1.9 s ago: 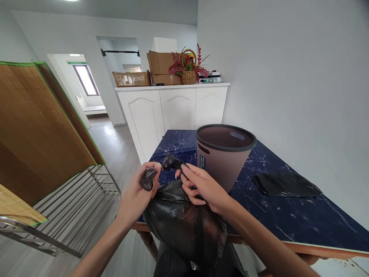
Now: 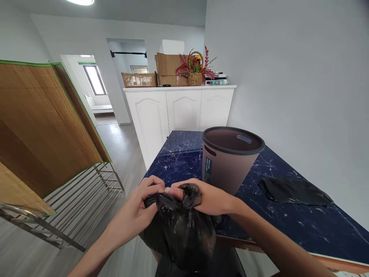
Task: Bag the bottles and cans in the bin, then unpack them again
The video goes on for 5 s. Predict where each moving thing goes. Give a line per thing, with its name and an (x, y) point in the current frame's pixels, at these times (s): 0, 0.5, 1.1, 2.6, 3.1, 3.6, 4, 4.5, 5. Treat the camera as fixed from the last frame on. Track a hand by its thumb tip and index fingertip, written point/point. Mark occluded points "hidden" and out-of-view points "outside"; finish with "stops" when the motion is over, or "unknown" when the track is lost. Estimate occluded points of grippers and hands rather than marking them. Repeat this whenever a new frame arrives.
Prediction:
filled black trash bag: (182, 229) (180, 227) (176, 222) hidden (307, 156) (277, 164) (275, 158) stops
left hand: (165, 197)/(165, 207) (163, 195)/(165, 205) (175, 168)/(173, 182) (157, 172)/(159, 176) (166, 179)/(166, 186) (167, 179)/(166, 187) (169, 180)/(167, 188) (170, 181)/(165, 186) (165, 182)/(160, 184)
right hand: (167, 193)/(183, 206) (180, 182)/(181, 185) (178, 179)/(173, 183) unknown

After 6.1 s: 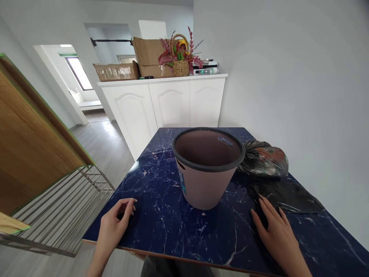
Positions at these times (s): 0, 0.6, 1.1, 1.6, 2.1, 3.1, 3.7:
empty black bin liner: (287, 197) (275, 196) (269, 198) (263, 199) (240, 218) (113, 230) (116, 259)
left hand: (135, 203)/(134, 204) (132, 208)/(134, 209) (129, 212)/(133, 213) (129, 214)/(133, 215) (128, 217)/(133, 218) (32, 238)/(61, 230) (13, 188)/(33, 192)
right hand: (252, 214)/(255, 196) (261, 216)/(256, 206) (257, 219)/(254, 213) (258, 221)/(254, 216) (232, 241)/(229, 240) (150, 219)/(163, 181) (144, 255)/(155, 252)

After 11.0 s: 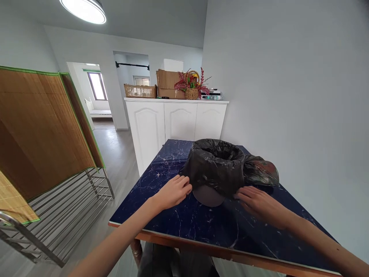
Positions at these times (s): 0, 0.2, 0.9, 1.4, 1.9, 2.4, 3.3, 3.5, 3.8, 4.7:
mauve plastic bin with dark rim: (211, 181) (211, 181) (214, 179) (257, 198) (300, 196) (299, 199) stops
empty black bin liner: (214, 165) (214, 165) (210, 170) (255, 190) (300, 187) (307, 190) stops
left hand: (186, 192)/(188, 194) (181, 200)/(177, 199) (214, 220)/(210, 218) (185, 209)/(174, 218) (170, 199)/(161, 206) (171, 198)/(162, 206) (169, 195)/(165, 200) (169, 194)/(165, 198) (168, 194)/(165, 198) (175, 196)/(169, 198)
right hand: (243, 199)/(236, 200) (246, 176)/(243, 169) (218, 168)/(215, 164) (279, 196)/(268, 183) (315, 192)/(307, 176) (239, 215)/(233, 210) (233, 209)/(230, 210) (233, 209)/(230, 209) (233, 210)/(230, 209) (227, 208)/(225, 209)

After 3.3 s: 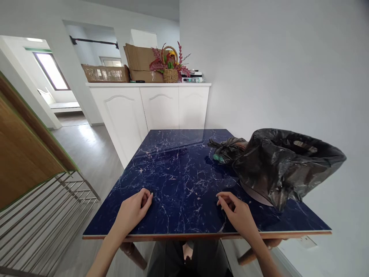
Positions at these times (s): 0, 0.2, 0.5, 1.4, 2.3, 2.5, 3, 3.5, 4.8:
left hand: (153, 195)/(149, 201) (152, 194)/(149, 199) (151, 194)/(149, 198) (159, 195)/(153, 198) (165, 163)/(163, 166) stops
right hand: (219, 198)/(217, 198) (220, 198)/(217, 197) (220, 198)/(217, 197) (214, 197)/(212, 198) (190, 163)/(191, 166) (190, 162)/(191, 166) (191, 161)/(192, 166) (196, 156)/(196, 161) (208, 154)/(215, 147)

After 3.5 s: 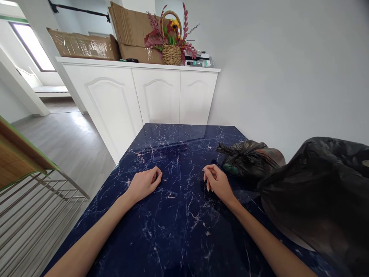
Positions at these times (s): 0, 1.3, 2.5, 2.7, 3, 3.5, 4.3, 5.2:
filled black trash bag: (253, 160) (255, 160) (218, 156) (197, 157) (175, 160) (173, 166) (175, 177) (178, 176)
left hand: (161, 175)/(159, 178) (161, 176)/(159, 179) (161, 175)/(160, 178) (164, 173)/(164, 172) (167, 177)/(173, 172) (163, 174)/(165, 159) (161, 180)/(159, 171) (170, 179)/(172, 178)
right hand: (204, 168)/(203, 172) (221, 165)/(228, 154) (195, 182)/(192, 166) (189, 193)/(181, 180) (183, 201)/(175, 195) (188, 188)/(183, 179) (190, 188)/(195, 186) (210, 170)/(212, 175)

